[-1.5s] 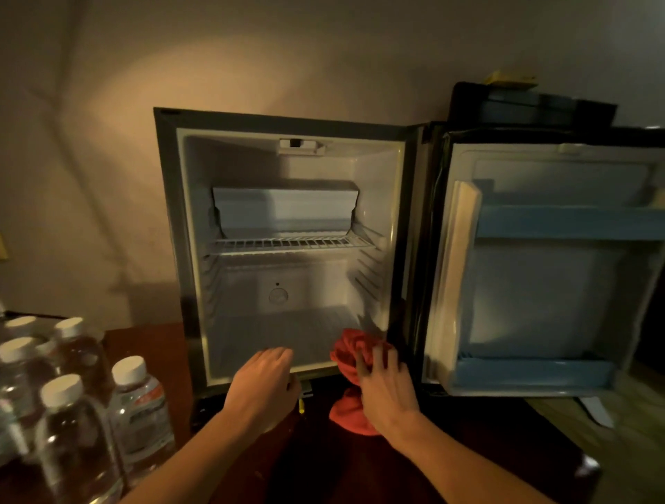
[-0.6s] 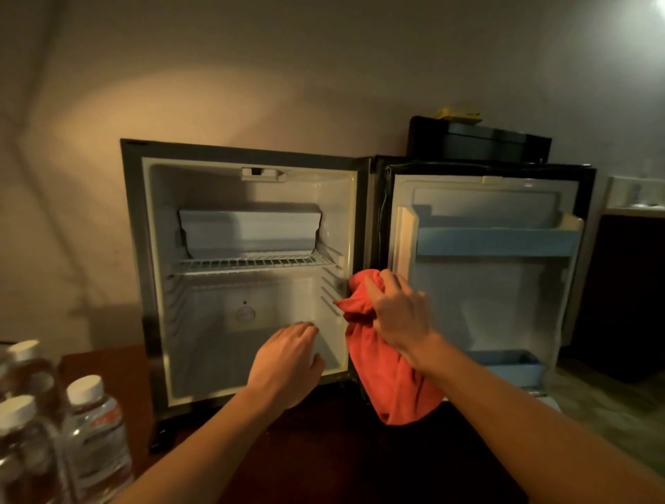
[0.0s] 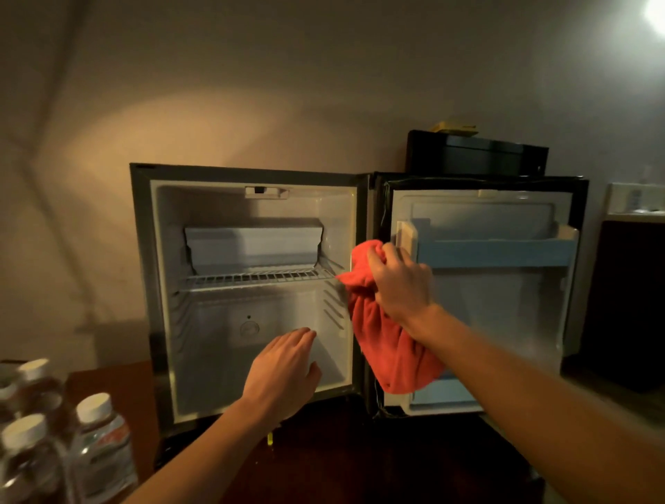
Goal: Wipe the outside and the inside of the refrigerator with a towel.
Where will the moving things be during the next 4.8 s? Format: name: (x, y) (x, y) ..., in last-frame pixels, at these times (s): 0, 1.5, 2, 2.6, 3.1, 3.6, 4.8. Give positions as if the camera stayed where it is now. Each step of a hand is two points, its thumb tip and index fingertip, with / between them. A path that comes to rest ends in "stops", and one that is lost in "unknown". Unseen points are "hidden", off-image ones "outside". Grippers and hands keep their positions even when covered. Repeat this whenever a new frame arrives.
red towel: (387, 324) (473, 246) (498, 237) (575, 247) (571, 252) (591, 255) (591, 387)
left hand: (323, 359)/(319, 318) (431, 281)/(438, 240) (448, 267)/(438, 239) (483, 268)/(467, 241) (485, 272)/(477, 242) (486, 267)/(476, 242) (479, 276)/(468, 239)
right hand: (390, 298)/(381, 266) (475, 196)/(461, 179) (494, 193)/(479, 174) (561, 203)/(553, 177) (566, 203)/(550, 179) (591, 214)/(583, 182) (579, 347)/(572, 332)

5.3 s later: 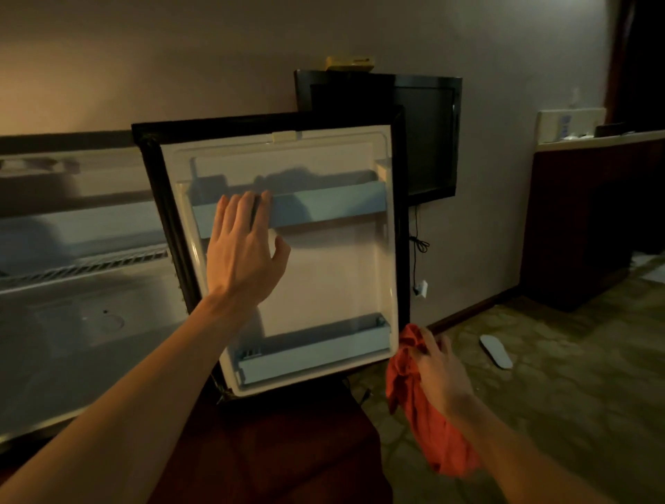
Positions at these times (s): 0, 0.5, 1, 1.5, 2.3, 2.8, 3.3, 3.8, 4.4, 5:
red towel: (426, 407) (410, 416) (403, 400) (341, 382) (304, 416) (323, 410) (271, 427) (281, 419) (249, 424) (150, 357)
mini fridge door with blue shelves: (291, 253) (287, 252) (283, 247) (290, 245) (293, 243) (300, 241) (303, 242) (313, 245) (321, 246) (321, 241)
left hand: (279, 236)/(262, 192) (279, 306)/(281, 253) (231, 356)/(243, 310) (232, 347)/(245, 325) (198, 346)/(235, 318) (203, 349)/(236, 320) (209, 356)/(233, 320) (201, 363)/(225, 325) (191, 363)/(218, 326) (87, 394)/(104, 345)
right hand: (414, 367)/(405, 344) (406, 380)/(394, 337) (406, 362)/(406, 322) (353, 403)/(341, 381) (241, 447)/(236, 398) (265, 419)/(280, 382) (218, 473)/(229, 422) (273, 463)/(273, 432) (236, 461)/(231, 426) (158, 316)/(150, 283)

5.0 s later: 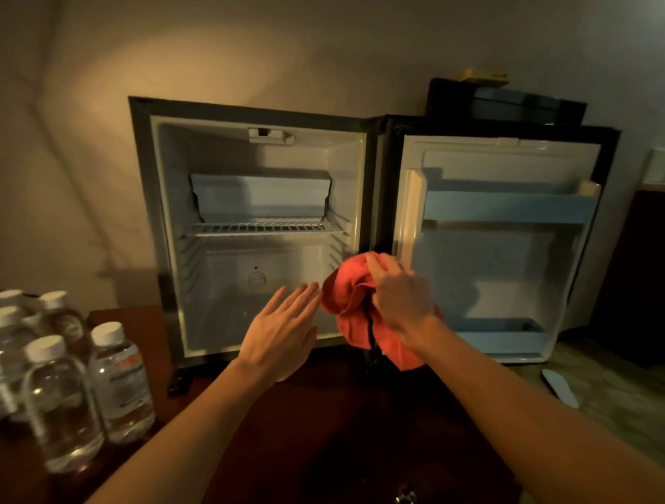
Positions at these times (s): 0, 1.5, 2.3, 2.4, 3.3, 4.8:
red towel: (366, 310) (360, 370) (340, 359) (338, 360) (366, 209) (357, 238)
left hand: (313, 329)/(317, 293) (296, 355)/(297, 325) (291, 349)/(292, 323) (291, 352)/(292, 327) (300, 333)/(299, 313) (302, 335)/(301, 319)
right hand: (379, 278)/(370, 249) (367, 376)/(362, 347) (353, 365)/(344, 343) (357, 374)/(347, 352) (364, 174)/(357, 161) (352, 214)/(355, 200)

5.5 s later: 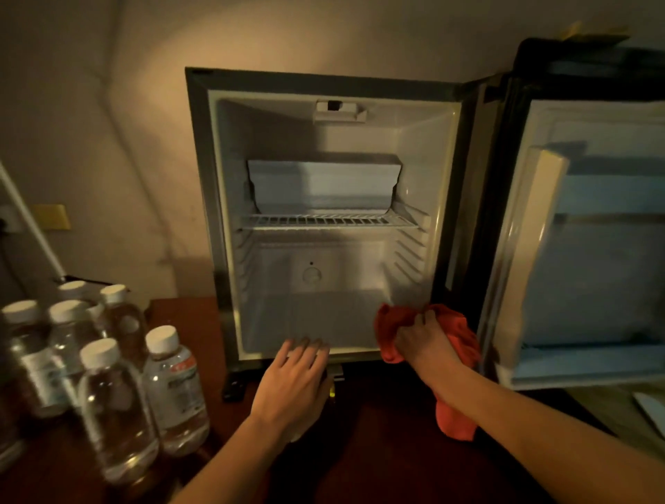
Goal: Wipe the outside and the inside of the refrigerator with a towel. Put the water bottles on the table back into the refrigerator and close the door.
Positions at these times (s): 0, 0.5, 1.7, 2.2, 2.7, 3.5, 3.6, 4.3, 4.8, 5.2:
red towel: (436, 353) (410, 363) outside outside outside (58, 501) stops
clear water bottle with white cap: (116, 414) (116, 414) (116, 414) (116, 414) (116, 414) (113, 403) (117, 405) (272, 316) (283, 279) (281, 269)
water bottle with red and white label: (176, 393) (176, 393) (176, 393) (176, 393) (176, 393) (176, 389) (178, 390) (319, 313) (314, 279) (309, 270)
left hand: (330, 378)/(322, 354) (321, 392)/(312, 363) outside outside outside/(21, 446) (154, 407)/(112, 382) (160, 405)/(116, 385) (291, 321)/(267, 295) (297, 282)/(275, 278) (291, 278)/(271, 269)
right hand: (416, 349)/(417, 345) (407, 422)/(394, 400) outside outside outside/(117, 461) (147, 428)/(180, 372) (150, 430)/(182, 375) (301, 338)/(321, 300) (298, 304)/(316, 277) (298, 287)/(313, 272)

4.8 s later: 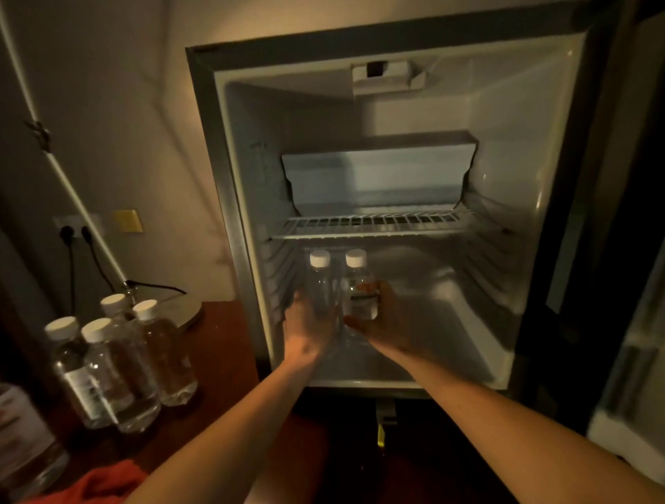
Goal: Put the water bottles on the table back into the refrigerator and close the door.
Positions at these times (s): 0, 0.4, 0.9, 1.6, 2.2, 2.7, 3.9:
clear water bottle with white cap: (321, 293) (323, 277) (320, 279) (320, 265) stops
water bottle with red and white label: (359, 293) (355, 278) (352, 279) (350, 263) stops
water bottle with white and purple label: (23, 442) (23, 442) (23, 442) (23, 442) outside outside (316, 307)
water bottle with pale label: (0, 431) (0, 431) (0, 431) (0, 431) outside (16, 423) (357, 298)
left hand: (338, 298)/(313, 292) (334, 290)/(312, 278) (337, 294)/(312, 284) (80, 485)/(61, 438) outside outside (337, 311)/(306, 290)
right hand: (339, 324)/(362, 291) (342, 299)/(360, 281) (350, 309)/(356, 294) (107, 495)/(117, 419) outside outside/(3, 397) (342, 313)/(362, 285)

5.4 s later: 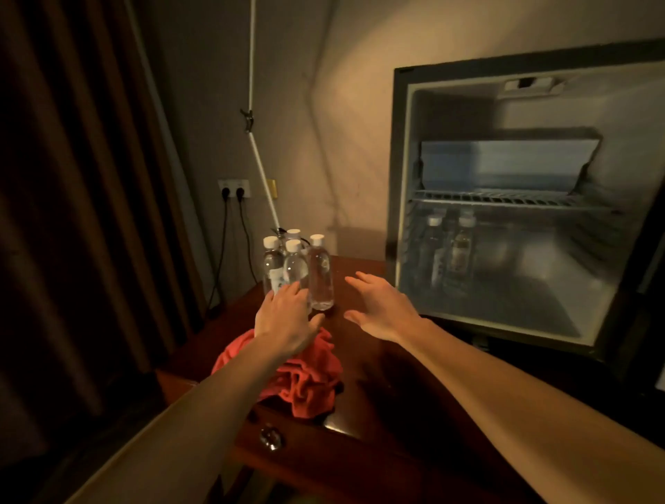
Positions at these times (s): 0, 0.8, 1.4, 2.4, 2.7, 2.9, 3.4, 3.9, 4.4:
clear water bottle with white cap: (295, 268) (297, 272) (315, 281) (494, 256) (507, 254) stops
clear water bottle with white cap: (320, 273) (321, 272) (344, 278) (539, 257) stops
left hand: (326, 311)/(310, 289) (311, 282)/(288, 270) (324, 290)/(307, 280) (507, 270)/(485, 256) (518, 257)/(502, 259) (520, 262)/(506, 262) (519, 265)/(500, 251) (487, 303)/(471, 292) (333, 319)/(318, 293)
right hand: (344, 311)/(347, 270) (312, 286)/(323, 260) (334, 291)/(349, 268) (520, 264)/(546, 252) (524, 267)/(546, 252) (524, 264)/(543, 251) (524, 264)/(565, 241) (488, 301)/(502, 271) (362, 319)/(366, 274)

